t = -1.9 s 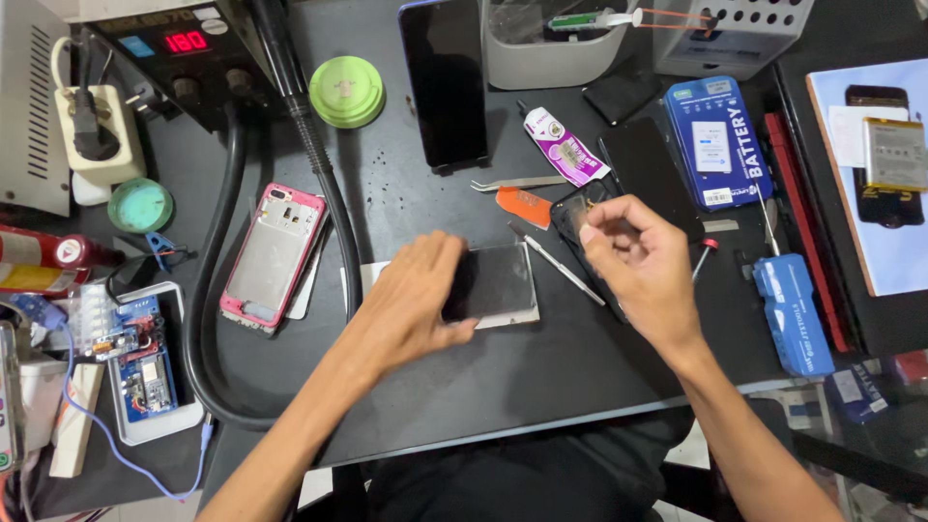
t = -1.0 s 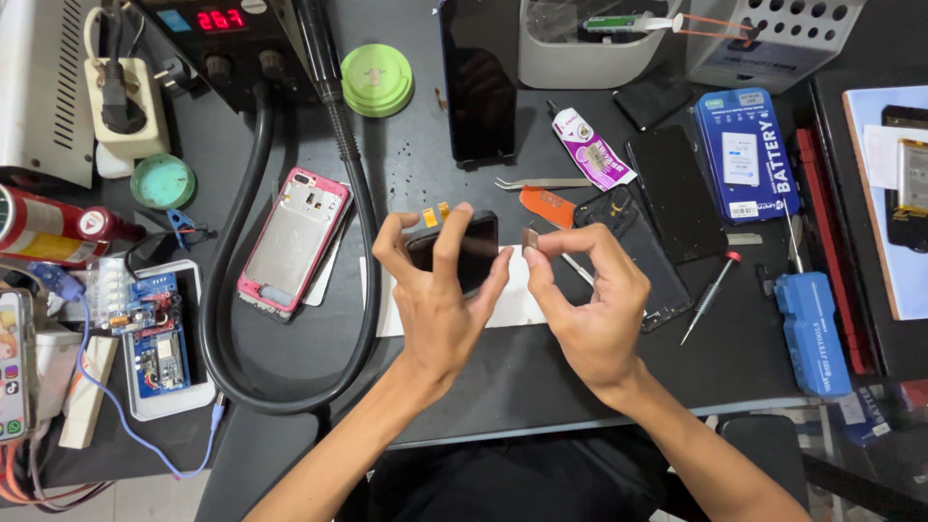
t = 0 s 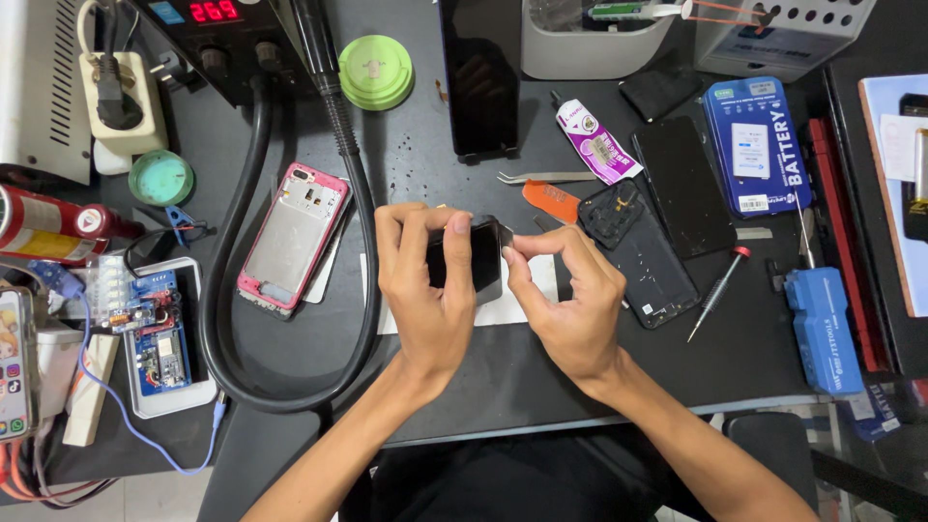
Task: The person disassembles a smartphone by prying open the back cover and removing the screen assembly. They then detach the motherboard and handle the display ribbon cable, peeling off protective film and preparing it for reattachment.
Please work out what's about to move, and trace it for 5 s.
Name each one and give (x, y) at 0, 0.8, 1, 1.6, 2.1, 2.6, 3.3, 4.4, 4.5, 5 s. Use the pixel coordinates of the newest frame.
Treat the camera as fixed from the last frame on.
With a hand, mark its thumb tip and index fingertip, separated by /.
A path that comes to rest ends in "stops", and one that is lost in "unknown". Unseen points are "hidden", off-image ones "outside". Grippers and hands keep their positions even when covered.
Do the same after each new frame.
black phone frame with battery: (467, 261) (465, 261) (465, 261) (462, 258) (466, 262) (472, 278) (476, 291) (464, 280) (463, 281) (467, 287)
screen assembly with orange ribbon cable: (476, 262) (475, 262) (476, 263) (473, 259) (476, 265) (472, 281) (476, 294) (464, 283) (463, 284) (467, 290)
small razor blade: (505, 236) (508, 238) (507, 238) (502, 237) (511, 259) (525, 276) (525, 296) (583, 316) stops
left hand: (462, 219)/(456, 220) (462, 219)/(459, 222) (462, 220)/(459, 223) (460, 221)/(463, 224) (465, 242)/(467, 238) (508, 292)/(468, 252) (514, 292)/(497, 307) (504, 312)/(505, 278) (506, 313)/(503, 279) (506, 322)/(507, 289)
right hand: (511, 253)/(525, 249) (514, 257)/(526, 250) (512, 257)/(525, 250) (503, 258)/(516, 247) (520, 269)/(528, 264) (538, 287)/(535, 273) (551, 307)/(536, 289) (568, 241)/(578, 222) (555, 217)/(570, 193) (549, 214)/(557, 188)

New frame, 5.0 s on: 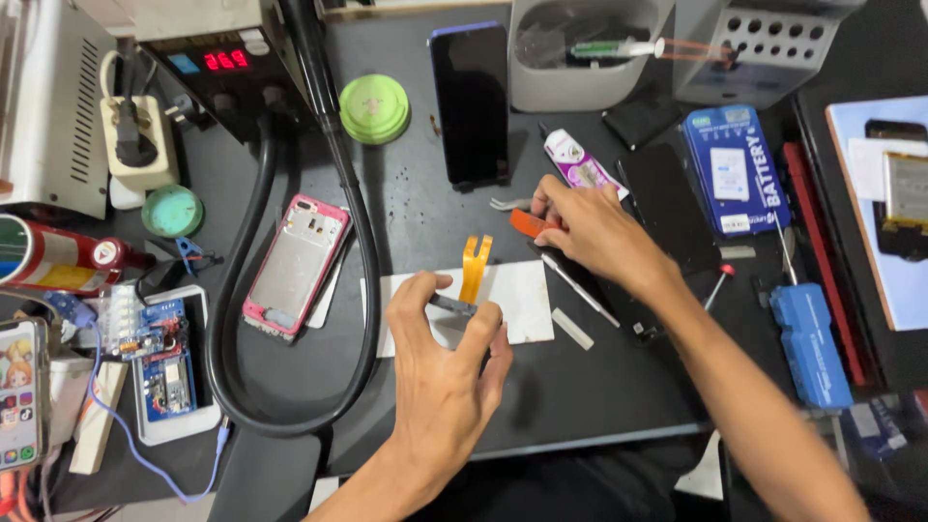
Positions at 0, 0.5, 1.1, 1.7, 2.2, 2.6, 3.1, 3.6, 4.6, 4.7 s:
black phone frame with battery: (457, 304) (452, 306) (452, 308) (450, 308) (452, 310) (466, 300) (471, 269) (448, 295) (469, 301) (467, 301)
screen assembly with orange ribbon cable: (457, 307) (452, 309) (452, 311) (450, 311) (452, 312) (471, 308) (467, 278) (449, 297) (469, 305) (467, 305)
orange pry card: (532, 226) (561, 311) (553, 352) (520, 337) (516, 338) (532, 326) (529, 271) (528, 266) (545, 261) (543, 264)
left hand: (495, 338)/(493, 305) (497, 334)/(489, 301) (491, 342)/(490, 307) (467, 371)/(484, 310) (475, 367)/(488, 310) (510, 341)/(457, 295) (502, 295)/(435, 224) (516, 314)/(491, 245) (511, 326)/(503, 265) (511, 324)/(504, 269)
right hand: (535, 238)/(542, 214) (537, 328)/(546, 303) (531, 345)/(538, 329) (508, 339)/(509, 327) (506, 341)/(507, 330) (521, 340)/(526, 314) (526, 282)/(528, 262) (524, 278)/(527, 259) (543, 278)/(539, 261) (542, 280)/(537, 263)

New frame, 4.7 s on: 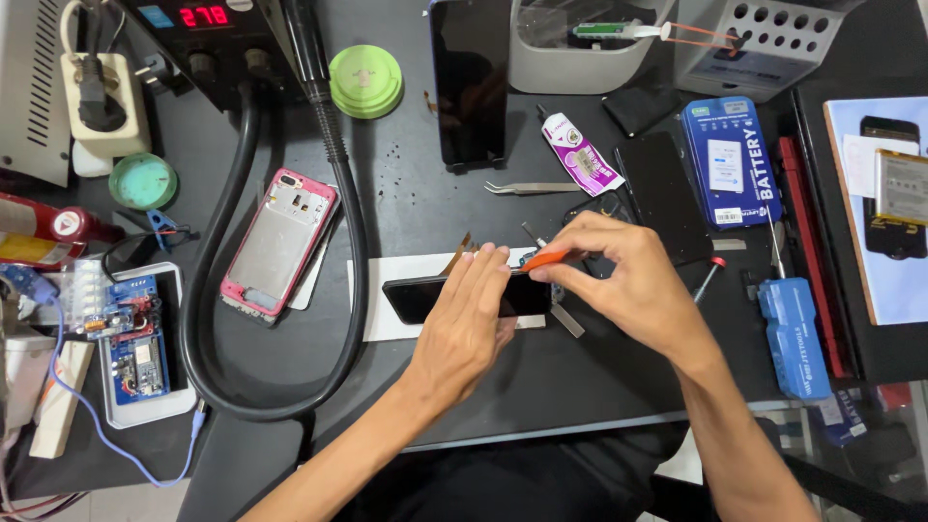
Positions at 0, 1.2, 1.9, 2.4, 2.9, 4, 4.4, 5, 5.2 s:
black phone frame with battery: (464, 293) (430, 233) (456, 256) (467, 265) (447, 251) (437, 255) (437, 250) (464, 243) (465, 255)
screen assembly with orange ribbon cable: (464, 297) (430, 237) (456, 259) (467, 268) (450, 257) (437, 261) (437, 255) (469, 243) (485, 254)
orange pry card: (547, 258) (538, 275) (506, 284) (499, 280) (546, 279) (554, 232) stops
left hand: (507, 318)/(504, 262) (432, 238)/(350, 190) (473, 265)/(393, 209) (472, 267)/(415, 219) (427, 240)/(371, 198) (395, 236)/(354, 212) (392, 235)/(359, 223) (462, 280)/(397, 177) (496, 296)/(415, 174)
right hand: (543, 274)/(539, 256) (527, 283)/(530, 267) (503, 290)/(505, 277) (496, 288)/(498, 273) (538, 292)/(535, 269) (476, 304)/(489, 289) (494, 282)/(489, 264) (514, 340)/(484, 260) (506, 351)/(463, 285)

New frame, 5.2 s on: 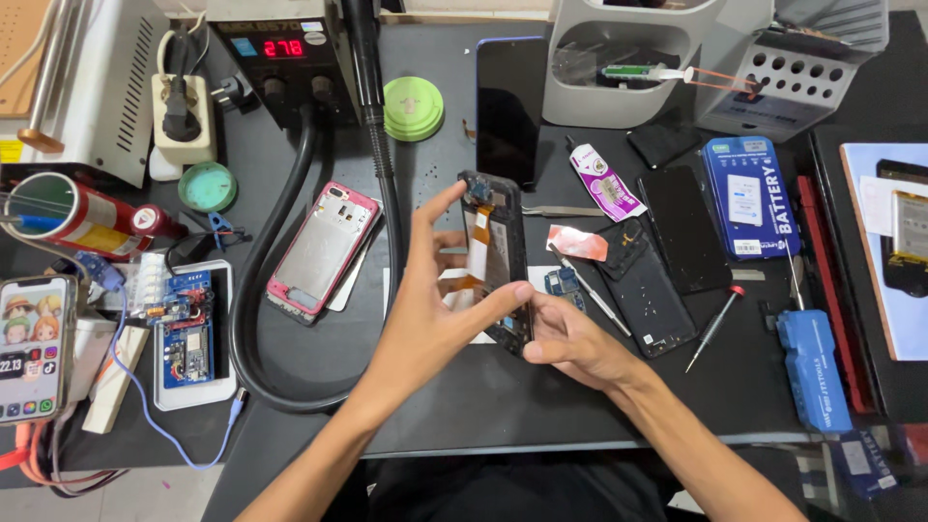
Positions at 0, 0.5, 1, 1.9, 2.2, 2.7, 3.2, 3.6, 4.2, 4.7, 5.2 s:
black phone frame with battery: (496, 261) (486, 259) (488, 261) (477, 254) (468, 245) (456, 238) (457, 238) (441, 228) (489, 289) (494, 310) (492, 328)
screen assembly with orange ribbon cable: (515, 261) (506, 258) (505, 256) (506, 247) (497, 243) (516, 243) (531, 251) (610, 182) (676, 221) (672, 261) (676, 260)
left hand: (525, 295)/(458, 184) (517, 285)/(441, 187) (498, 278)/(448, 189) (481, 272)/(457, 190) (482, 264)/(424, 184) (483, 256)/(409, 179) (479, 258)/(418, 181) (456, 243)/(399, 158) (475, 277)/(494, 242) (491, 289)/(490, 261) (470, 270)/(574, 313)
right hand: (530, 353)/(490, 294) (520, 349)/(493, 293) (526, 347)/(503, 284) (536, 337)/(517, 277) (530, 328)/(510, 276) (547, 316)/(523, 267) (558, 309)/(535, 261) (637, 281)/(589, 242) (715, 267)/(692, 235) (700, 305)/(687, 274) (708, 291)/(701, 261)

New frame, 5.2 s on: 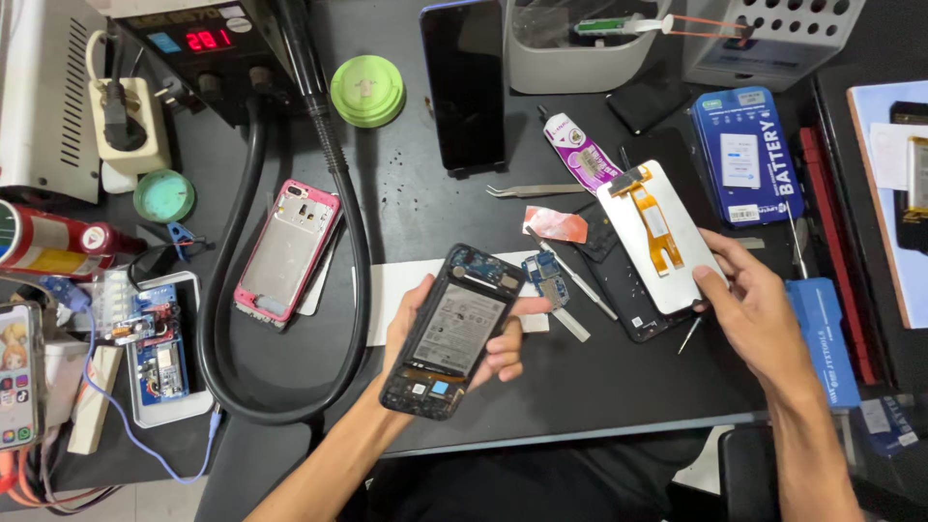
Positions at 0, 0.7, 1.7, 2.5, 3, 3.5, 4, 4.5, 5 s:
black phone frame with battery: (452, 331) (463, 328) (430, 357) (445, 357) stops
silver metal spudger: (579, 281) (579, 281) (557, 259) (574, 260) (523, 304) (525, 312) (535, 316) (536, 312) (523, 312)
left hand: (422, 270)/(542, 307) (449, 279)/(522, 284) (403, 302)/(479, 273) (415, 313)/(493, 277) (413, 302)/(471, 268) (421, 308)/(474, 275) (420, 311)/(473, 277) (422, 312)/(477, 284) (414, 300)/(469, 276)
right hand: (695, 269)/(688, 236) (701, 264)/(718, 228) (557, 278)/(568, 247) (573, 285)/(582, 247) (532, 327)/(522, 290) (523, 336)/(499, 296) (523, 336)/(503, 296) (523, 334)/(503, 296) (515, 333)/(489, 293)

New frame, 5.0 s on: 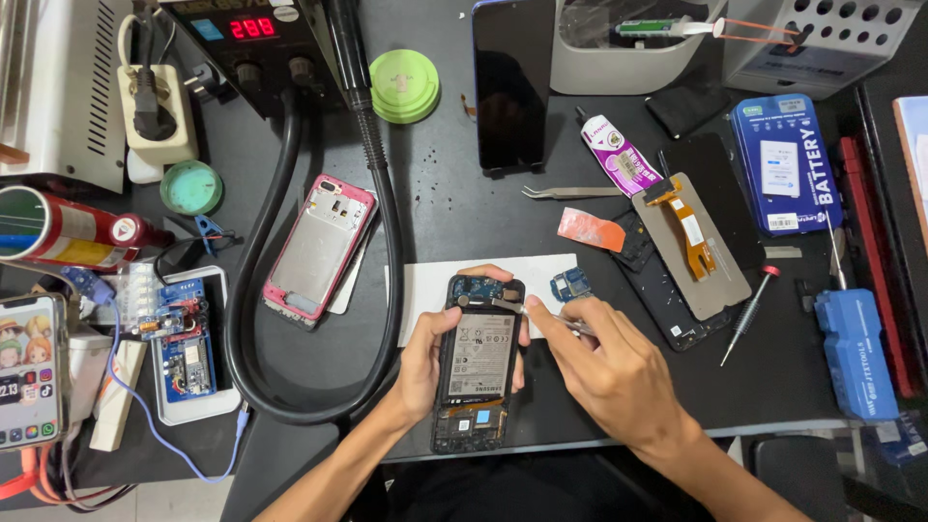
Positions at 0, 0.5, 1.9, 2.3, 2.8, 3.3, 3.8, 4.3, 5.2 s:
black phone frame with battery: (480, 362) (478, 363) (482, 385) (483, 383) (485, 383) (482, 388) (479, 400) (475, 408) (477, 386)
silver metal spudger: (563, 320) (572, 306) (611, 318) (613, 319) (607, 320) (597, 303) (602, 307) (592, 315) (597, 320)
left hand: (455, 307)/(508, 282) (453, 307)/(514, 279) (472, 365)/(555, 341) (472, 363)/(555, 337) (473, 365)/(556, 340) (487, 334)/(556, 336) (514, 342)/(544, 346) (517, 353)/(543, 359) (503, 316)/(526, 322)
right hand: (554, 342)/(530, 301) (575, 330)/(553, 292) (616, 344)/(581, 323) (616, 348)/(579, 324) (615, 349)/(577, 325) (609, 332)/(568, 309) (592, 343)/(554, 322) (584, 346)/(557, 331) (568, 349)/(557, 315)

